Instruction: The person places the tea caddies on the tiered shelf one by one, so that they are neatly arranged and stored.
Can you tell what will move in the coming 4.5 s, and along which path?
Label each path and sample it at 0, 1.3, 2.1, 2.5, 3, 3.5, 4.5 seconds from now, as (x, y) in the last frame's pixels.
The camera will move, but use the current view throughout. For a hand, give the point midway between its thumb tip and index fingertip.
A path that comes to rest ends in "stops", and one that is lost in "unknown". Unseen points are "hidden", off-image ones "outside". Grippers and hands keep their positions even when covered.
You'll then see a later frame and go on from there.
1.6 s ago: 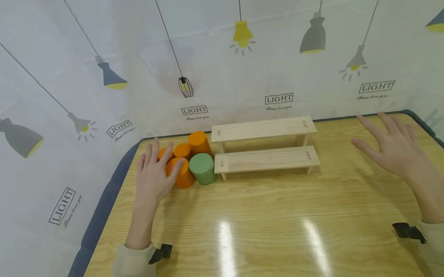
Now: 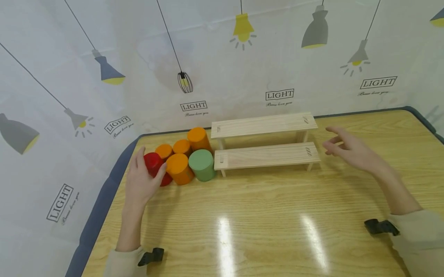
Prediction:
red tea caddy: (157, 167) (156, 168) (147, 159) (150, 152) (169, 150) (191, 151) (221, 146)
left hand: (159, 155) (159, 161) (151, 154) (152, 147) (172, 145) (194, 145) (222, 140)
right hand: (321, 135) (308, 147) stops

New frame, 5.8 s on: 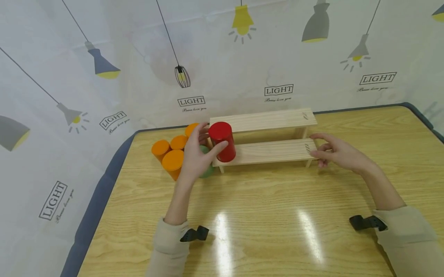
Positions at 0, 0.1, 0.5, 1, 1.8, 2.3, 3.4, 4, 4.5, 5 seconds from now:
wide orange tea caddy: (173, 165) (173, 165) (173, 165) (173, 165) (177, 165) (177, 165) (169, 156) (188, 156) (223, 163) (258, 162)
left hand: (217, 133) (216, 133) (206, 137) (191, 143) (179, 157) (178, 159) (169, 149) (188, 151) (223, 159) (257, 158)

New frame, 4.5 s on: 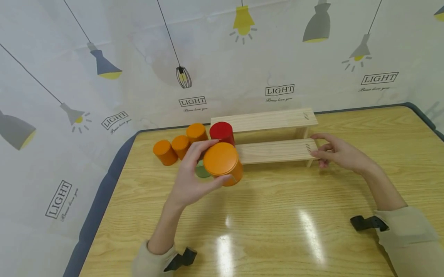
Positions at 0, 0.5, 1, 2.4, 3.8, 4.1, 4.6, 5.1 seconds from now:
wide orange tea caddy: (223, 163) (259, 162) (267, 153) (270, 144) stops
left hand: (224, 159) (258, 159) (267, 148) (268, 136) (250, 132) (234, 134) (216, 140) (204, 152)

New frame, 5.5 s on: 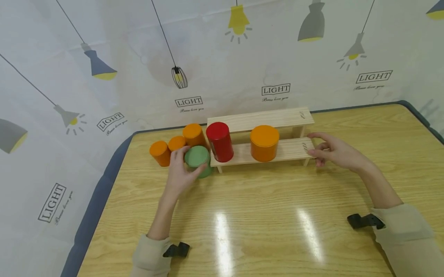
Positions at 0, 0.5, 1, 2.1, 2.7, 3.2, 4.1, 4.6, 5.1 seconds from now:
green tea caddy: (198, 162) (198, 162) (192, 159) (207, 145) (261, 146) (290, 144) (302, 134) stops
left hand: (200, 156) (199, 157) (194, 153) (207, 142) (260, 142) (287, 141) (299, 131) stops

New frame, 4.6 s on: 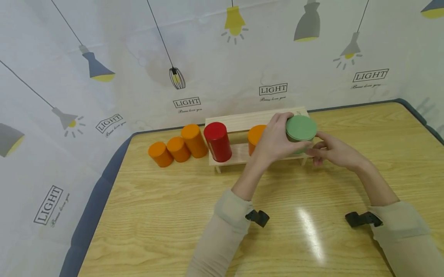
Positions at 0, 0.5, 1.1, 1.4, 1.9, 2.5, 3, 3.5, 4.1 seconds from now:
left hand: (298, 130) (297, 133) (296, 134) (296, 134) (297, 131) (290, 123) (271, 117) (233, 115) (196, 122)

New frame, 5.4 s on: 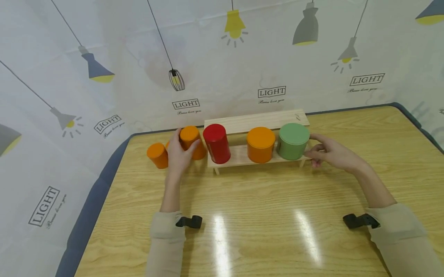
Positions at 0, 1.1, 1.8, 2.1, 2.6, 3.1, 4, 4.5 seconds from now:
tall orange tea caddy: (193, 142) (176, 120) (212, 105) (237, 104) (264, 102) (280, 101) (293, 100) (293, 100)
left hand: (193, 134) (179, 113) (215, 99) (240, 98) (265, 95) (279, 94) (292, 93) (286, 89)

